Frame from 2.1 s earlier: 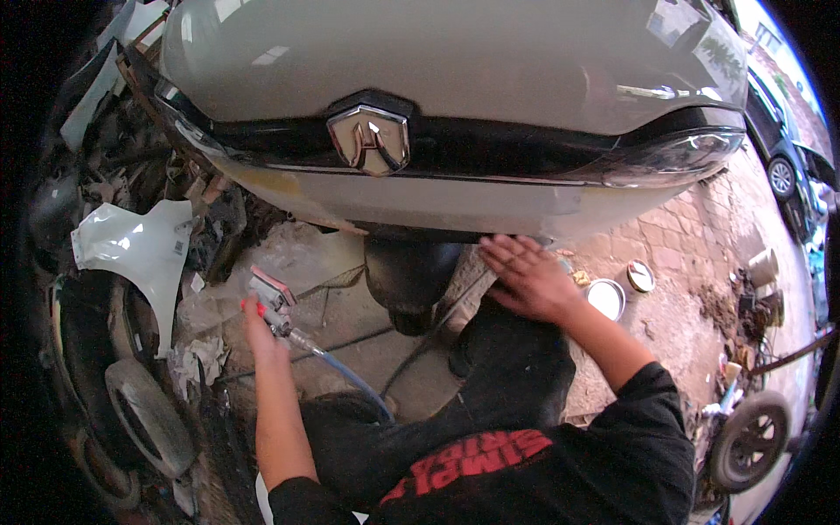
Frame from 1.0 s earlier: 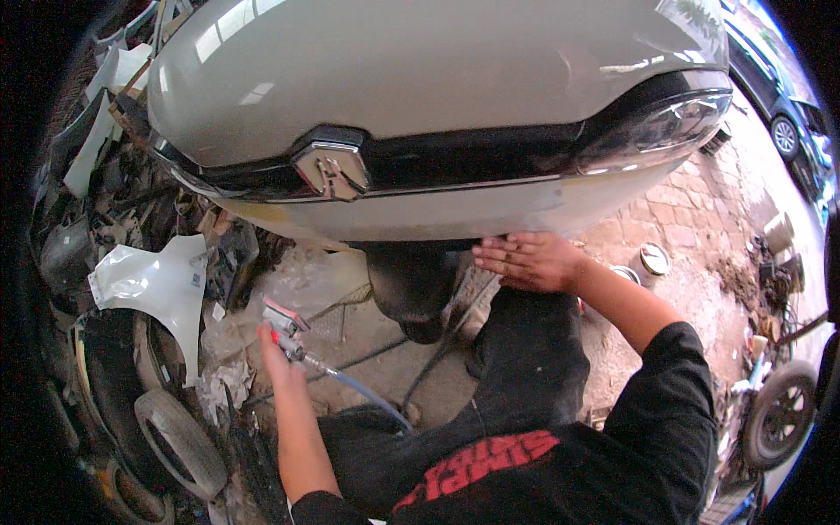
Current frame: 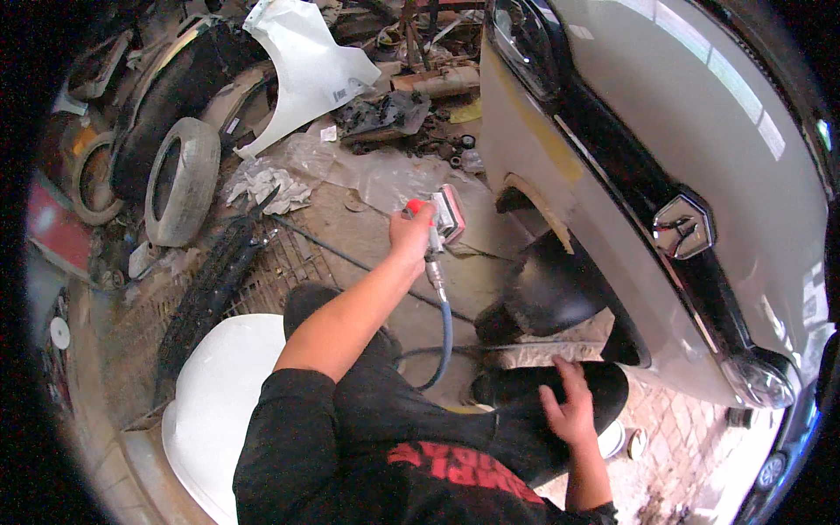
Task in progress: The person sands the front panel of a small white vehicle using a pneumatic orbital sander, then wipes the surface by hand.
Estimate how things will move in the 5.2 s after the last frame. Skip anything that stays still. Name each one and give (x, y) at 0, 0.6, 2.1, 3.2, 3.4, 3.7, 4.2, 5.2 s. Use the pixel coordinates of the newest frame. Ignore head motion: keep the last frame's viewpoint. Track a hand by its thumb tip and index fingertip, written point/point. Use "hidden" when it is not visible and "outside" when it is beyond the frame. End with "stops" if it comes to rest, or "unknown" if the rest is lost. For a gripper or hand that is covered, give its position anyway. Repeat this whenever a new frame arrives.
red and grey pneumatic orbital sander: (434, 219) (466, 222) (437, 217) (422, 215) (405, 206) (407, 217) (421, 218) (433, 211)
left hand: (433, 204)/(425, 212) (453, 203)/(461, 203) (431, 196)/(438, 199) (421, 189)/(426, 203) (402, 183)/(411, 193) (405, 193)/(419, 197) (415, 199)/(419, 201) (427, 204)/(413, 193)
right hand: (545, 392)/(559, 360) (487, 386)/(498, 352) (471, 377)/(477, 351) (464, 362)/(472, 341) (463, 359)/(469, 339) (467, 363)/(473, 339) (473, 368)/(481, 346) (481, 375)/(488, 353)

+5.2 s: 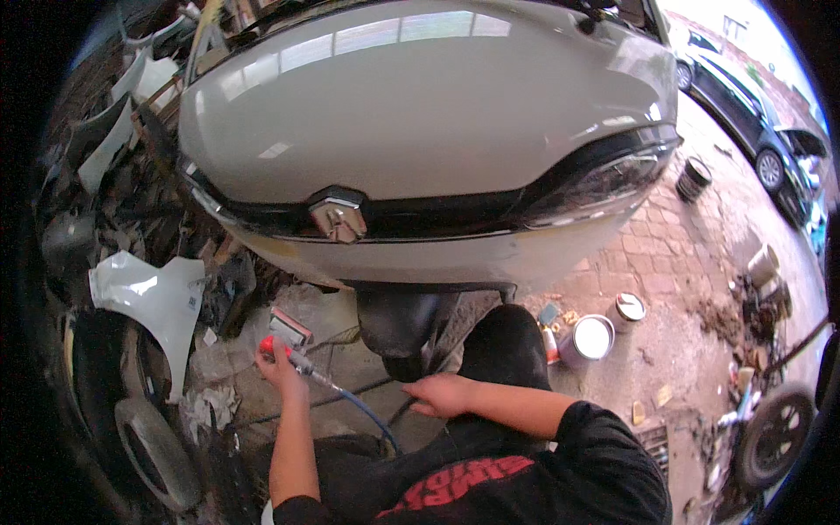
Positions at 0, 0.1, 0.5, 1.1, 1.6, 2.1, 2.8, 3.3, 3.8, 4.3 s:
red and grey pneumatic orbital sander: (283, 340) (284, 340) (400, 360) (555, 330) (668, 297) (672, 289) (571, 286) (563, 282) (551, 286) (541, 289)
left hand: (273, 341)/(264, 340) (280, 343)/(264, 338) (420, 396)/(356, 355) (552, 418)/(547, 349) (510, 380)/(510, 349) (476, 364)/(476, 340) (439, 354)/(434, 334) (455, 355)/(450, 339) (452, 357)/(452, 342) (464, 354)/(463, 339)
right hand: (415, 409)/(408, 390) (412, 402)/(405, 382) (439, 426)/(445, 394) (522, 362)/(574, 328) (654, 312)/(685, 297) (665, 302)/(698, 285) (568, 292)/(587, 290) (555, 293)/(578, 289) (541, 298)/(569, 293) (531, 303)/(562, 293)

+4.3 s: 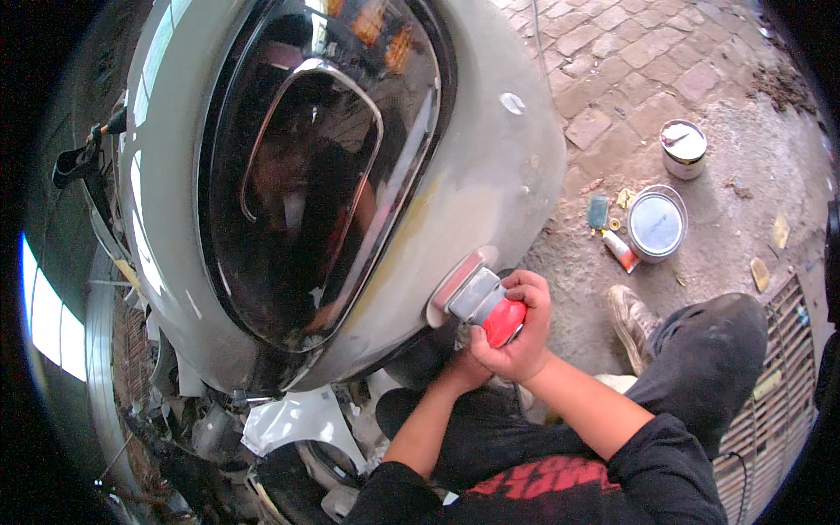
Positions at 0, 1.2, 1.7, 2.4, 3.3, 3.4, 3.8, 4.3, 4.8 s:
red and grey pneumatic orbital sander: (480, 301) (447, 328) (540, 190) (527, 190) (460, 293) (473, 279) (476, 294) (537, 216) (552, 199)
left hand: (503, 349)/(500, 328) (500, 360)/(497, 332) (499, 363)/(490, 342) stops
right hand: (481, 324)/(514, 286) (443, 354)/(469, 320) (530, 214)/(569, 177) (520, 205)/(566, 166) (471, 309)/(511, 260) (476, 304)/(517, 254) (471, 321)/(510, 283) (539, 227)/(567, 206) (561, 203)/(585, 190)

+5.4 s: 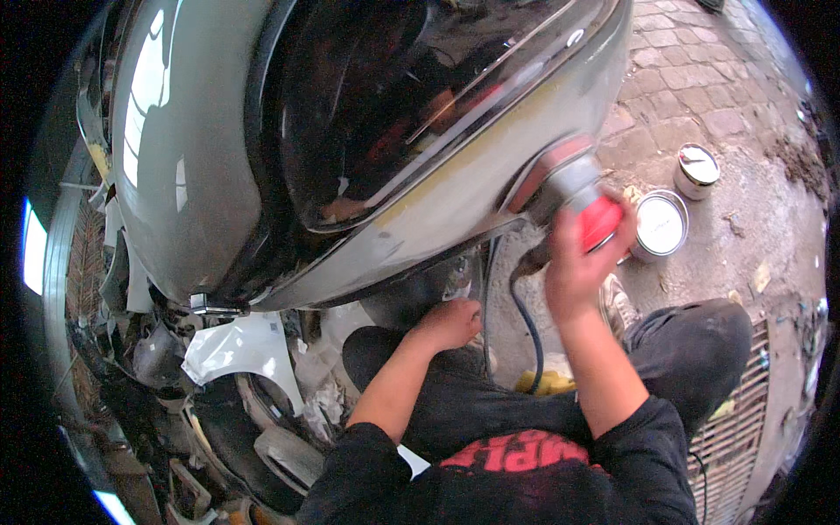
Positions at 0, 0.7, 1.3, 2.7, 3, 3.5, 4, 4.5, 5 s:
red and grey pneumatic orbital sander: (574, 193) (563, 198) (601, 166) (580, 173) (562, 181) (612, 140) (599, 150) (592, 165) (652, 175)
left hand: (476, 322)/(476, 315) (478, 319)/(477, 312) (474, 326)/(472, 317) (477, 324)/(472, 314) (477, 324)/(473, 312) (475, 328)/(470, 315) (478, 333)/(478, 321) (478, 333)/(476, 322) (495, 313)/(502, 282)
right hand: (559, 213)/(602, 194) (537, 225)/(605, 189) (591, 179)/(640, 150) (566, 194)/(620, 165) (551, 207)/(605, 170) (619, 142)/(639, 135) (596, 160)/(621, 152) (586, 174)/(610, 167) (655, 169)/(669, 190)

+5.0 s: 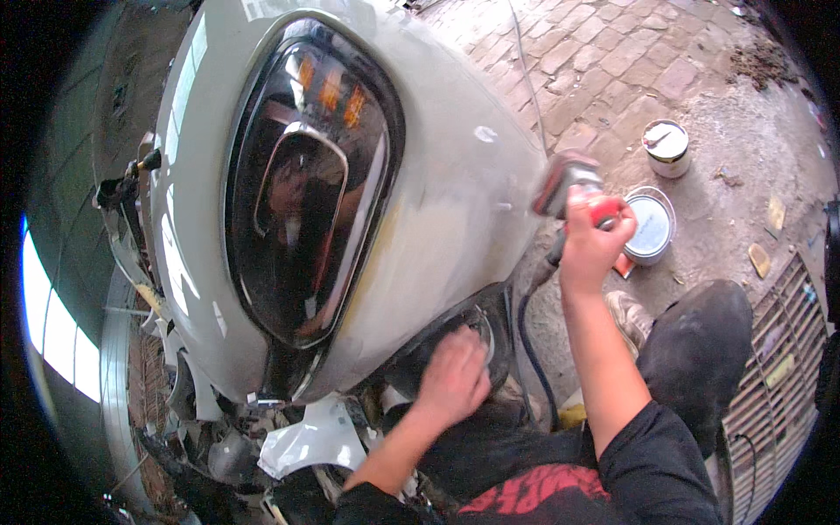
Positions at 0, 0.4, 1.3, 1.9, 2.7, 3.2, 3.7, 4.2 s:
red and grey pneumatic orbital sander: (581, 197) (589, 192) (580, 200) (569, 204) (561, 216) (558, 221) (518, 271) (446, 337)
left hand: (486, 371)/(484, 344) (456, 258)/(457, 198) (436, 331)/(452, 294) (448, 287)/(449, 239) (455, 280)/(445, 233) (425, 319)/(413, 291) (455, 302)/(440, 264) (408, 360)/(362, 348)
right hand: (575, 192)/(609, 199) (593, 186)/(617, 195) (588, 191)/(599, 194) (578, 190)/(588, 197) (564, 208)/(586, 207) (553, 219)/(584, 204) (516, 292)/(542, 257) (456, 360)/(453, 345)

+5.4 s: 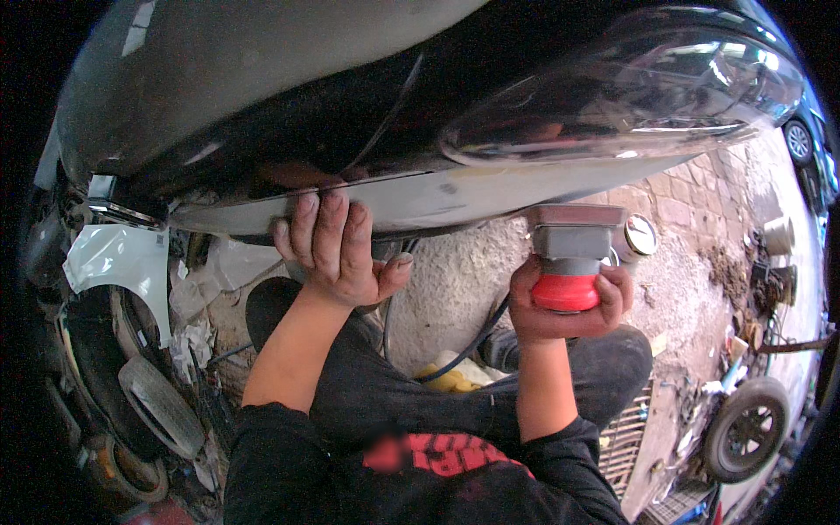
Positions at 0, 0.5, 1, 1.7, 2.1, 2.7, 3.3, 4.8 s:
red and grey pneumatic orbital sander: (572, 255) (547, 253) (557, 247) (528, 253) (628, 231) (623, 230) (582, 238) (614, 287)
right hand: (535, 249)/(602, 280) (516, 269)/(584, 279) (524, 265)/(594, 269) (499, 278)/(569, 277) (602, 246)/(662, 247) (593, 239)/(656, 244) (546, 255)/(621, 258) (616, 310)/(642, 287)

